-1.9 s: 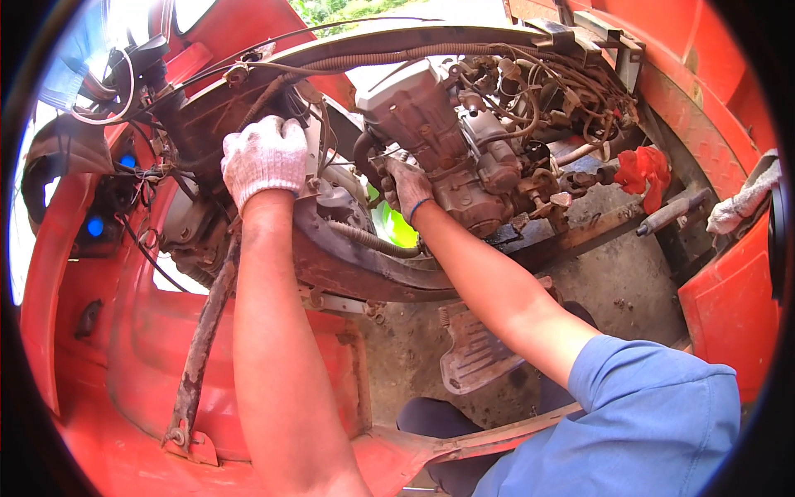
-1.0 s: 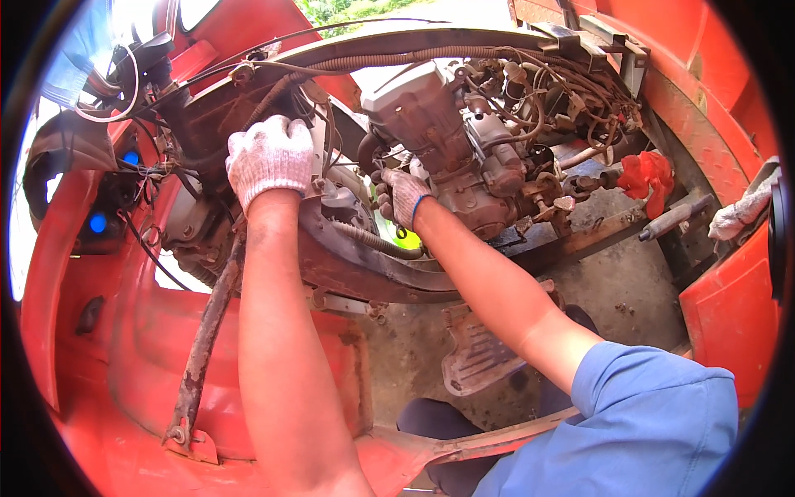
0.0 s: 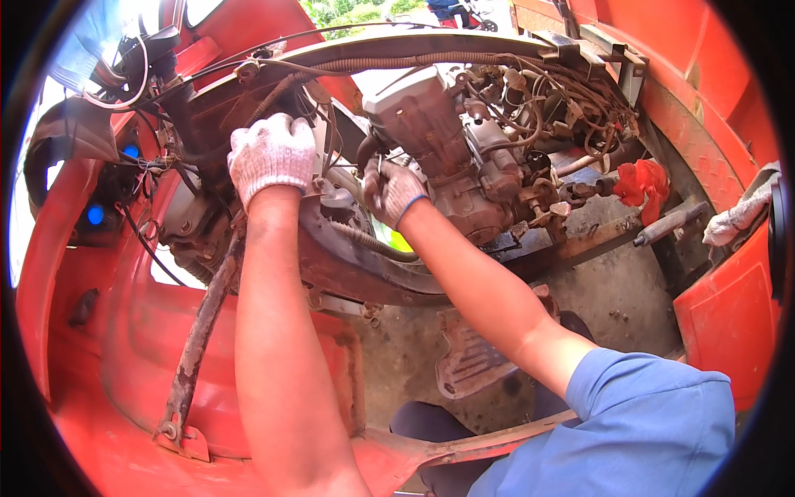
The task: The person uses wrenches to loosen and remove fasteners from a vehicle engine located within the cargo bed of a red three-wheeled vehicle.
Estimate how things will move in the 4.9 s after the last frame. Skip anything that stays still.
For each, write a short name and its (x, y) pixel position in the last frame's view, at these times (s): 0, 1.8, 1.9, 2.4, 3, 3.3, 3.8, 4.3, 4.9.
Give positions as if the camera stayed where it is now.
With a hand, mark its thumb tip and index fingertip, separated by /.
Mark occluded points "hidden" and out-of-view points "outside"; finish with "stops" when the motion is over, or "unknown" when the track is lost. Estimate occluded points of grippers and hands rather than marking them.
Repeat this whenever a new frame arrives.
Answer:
L-shaped metal socket wrench: (379, 180) (395, 220) (393, 223) (391, 225) (392, 232) stops
right hand: (371, 162)/(365, 165) (374, 156)/(378, 164) (376, 155)/(380, 162) (375, 153)/(379, 158) (369, 153)/(376, 158) (373, 155)/(378, 162) (372, 150)/(380, 156) stops

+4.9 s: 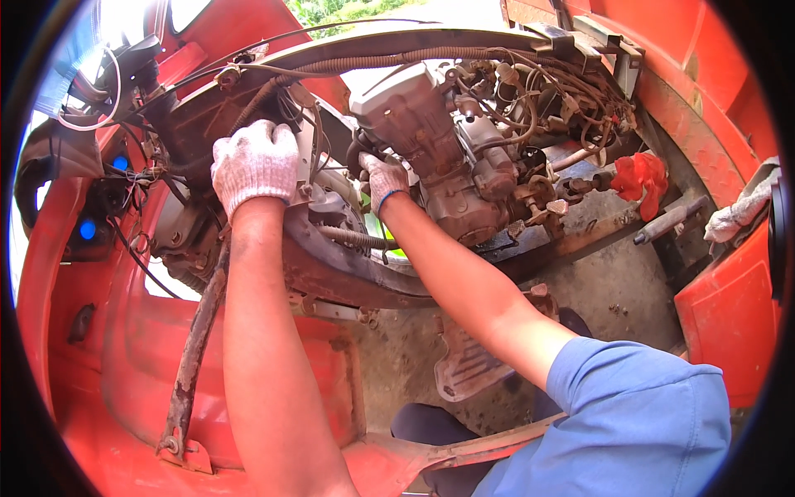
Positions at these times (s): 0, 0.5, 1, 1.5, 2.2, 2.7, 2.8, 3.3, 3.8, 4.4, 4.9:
L-shaped metal socket wrench: (383, 234) (397, 225) hidden hidden (434, 375) (546, 316) (550, 315) (538, 347) (531, 331) (466, 291) (414, 300)
left hand: (285, 124)/(269, 130) (302, 123)/(289, 130) (321, 121)/(307, 129) (314, 147)/(302, 154) (291, 127)/(281, 134) (276, 126)/(267, 129) (277, 122)/(272, 127) (276, 137)/(272, 136) (507, 368)/(498, 347) (454, 300)/(459, 285) (407, 300)/(412, 286)
right hand: (358, 149)/(362, 155) (374, 154)/(373, 145) unknown

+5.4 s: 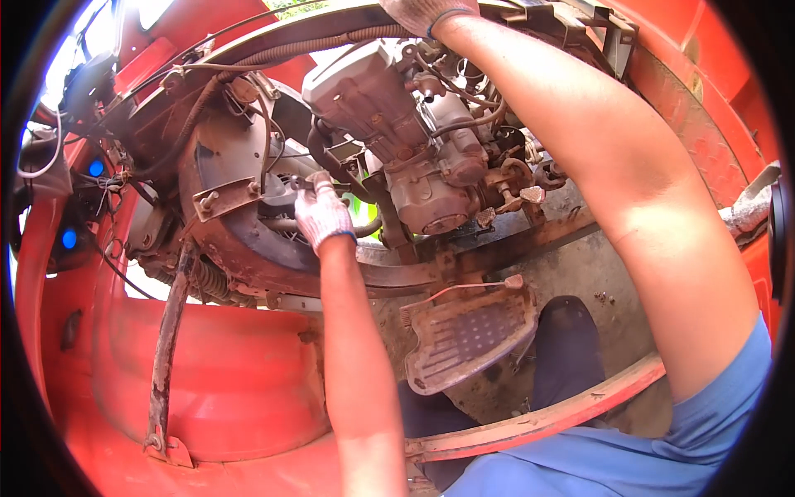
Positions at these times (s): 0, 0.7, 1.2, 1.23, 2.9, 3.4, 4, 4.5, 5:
L-shaped metal socket wrench: (318, 186) (358, 211) (355, 171) (352, 174) (348, 148) (320, 177) (327, 177) (333, 161) (329, 158)
left hand: (320, 175)/(324, 183) (354, 188)/(358, 184) (342, 160)/(349, 157) (345, 158)/(352, 158) (344, 139)/(352, 145) (310, 168)/(314, 174) (322, 168)/(331, 170) (328, 147)/(341, 159) (307, 139)/(334, 153)

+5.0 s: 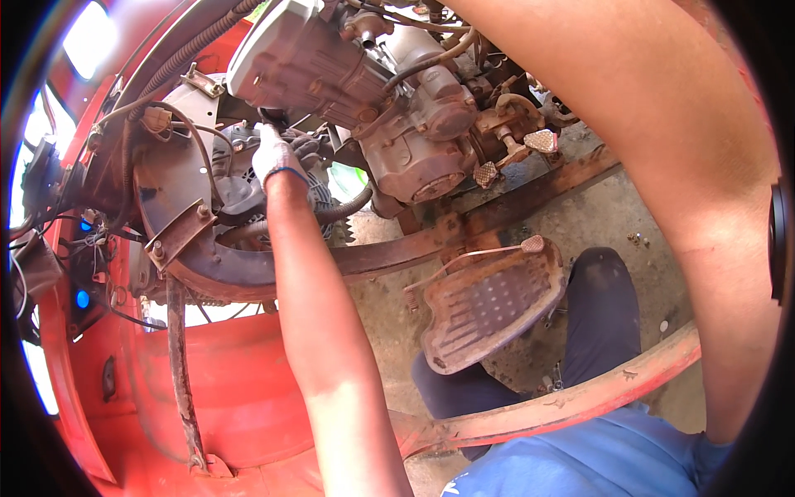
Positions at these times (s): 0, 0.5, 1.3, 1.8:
left hand: (267, 125)/(300, 130) (274, 124)/(305, 128) (296, 145)/(310, 141) (327, 142)/(318, 153)

